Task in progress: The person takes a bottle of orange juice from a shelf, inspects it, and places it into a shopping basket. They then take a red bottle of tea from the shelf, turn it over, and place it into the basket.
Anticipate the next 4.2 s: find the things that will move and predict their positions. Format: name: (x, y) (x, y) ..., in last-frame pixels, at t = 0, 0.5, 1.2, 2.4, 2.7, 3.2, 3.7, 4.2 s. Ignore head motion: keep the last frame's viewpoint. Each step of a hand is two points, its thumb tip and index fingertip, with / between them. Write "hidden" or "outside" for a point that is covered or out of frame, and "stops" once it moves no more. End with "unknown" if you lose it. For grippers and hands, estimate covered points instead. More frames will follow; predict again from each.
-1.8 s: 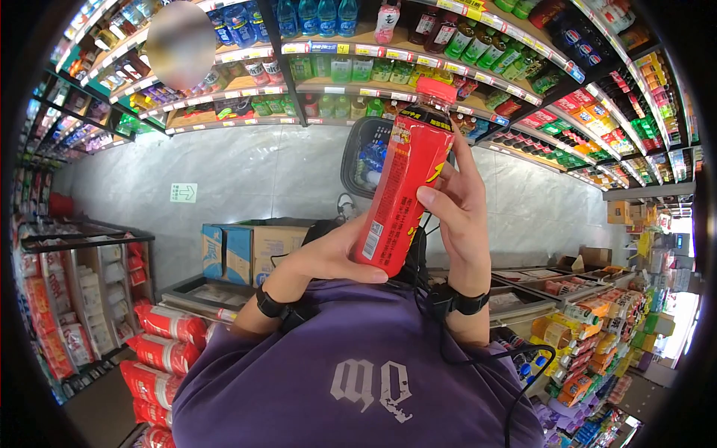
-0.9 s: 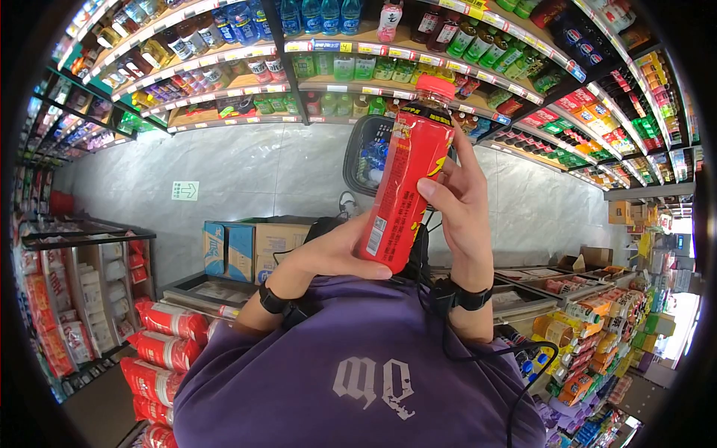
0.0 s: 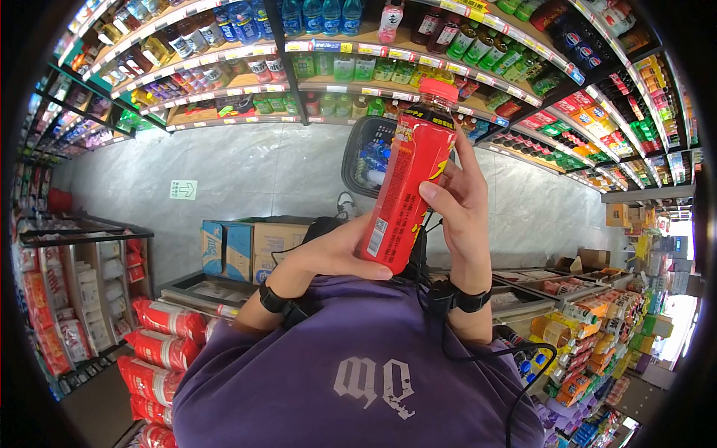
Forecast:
red tea bottle: (410, 180) (408, 180) (406, 175) (415, 179) (417, 177) (420, 180) (453, 193) (449, 201)
left hand: (390, 277)/(406, 212) (388, 278)/(405, 215) (390, 273)/(406, 205) (394, 272)/(413, 210) (397, 270)/(414, 210) (404, 270)/(414, 209) (415, 281)/(419, 210) (410, 291)/(420, 211)
right hand: (421, 186)/(449, 121) (417, 183)/(447, 120) (418, 177)/(444, 116) (428, 179)/(452, 126) (430, 179)/(455, 126) (436, 182)/(457, 129) (491, 173)/(452, 146) (503, 179)/(446, 156)

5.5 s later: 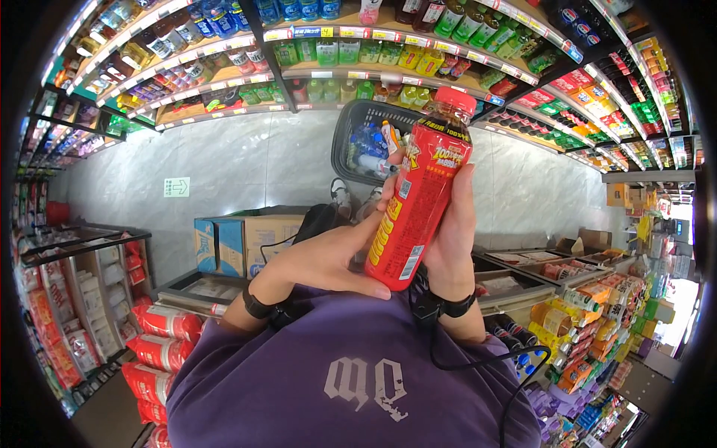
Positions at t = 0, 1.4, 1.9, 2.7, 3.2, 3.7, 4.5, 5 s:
red tea bottle: (420, 193) (392, 187) stops
left hand: (384, 296)/(391, 199) (380, 286)/(398, 213) (382, 286)/(397, 212) (381, 298)/(400, 219) (382, 294)/(395, 211) stops
right hand: (473, 165)/(413, 140) (433, 161)/(407, 128) (431, 160)/(407, 128) unknown

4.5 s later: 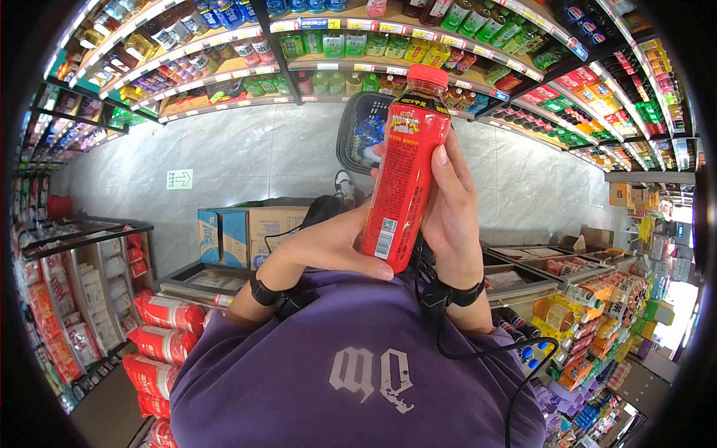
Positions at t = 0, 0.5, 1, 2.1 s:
red tea bottle: (406, 172) (403, 171) (403, 171) (391, 146)
left hand: (394, 280)/(408, 200) (391, 278)/(406, 199) (392, 278)/(405, 199) (387, 225)/(381, 166)

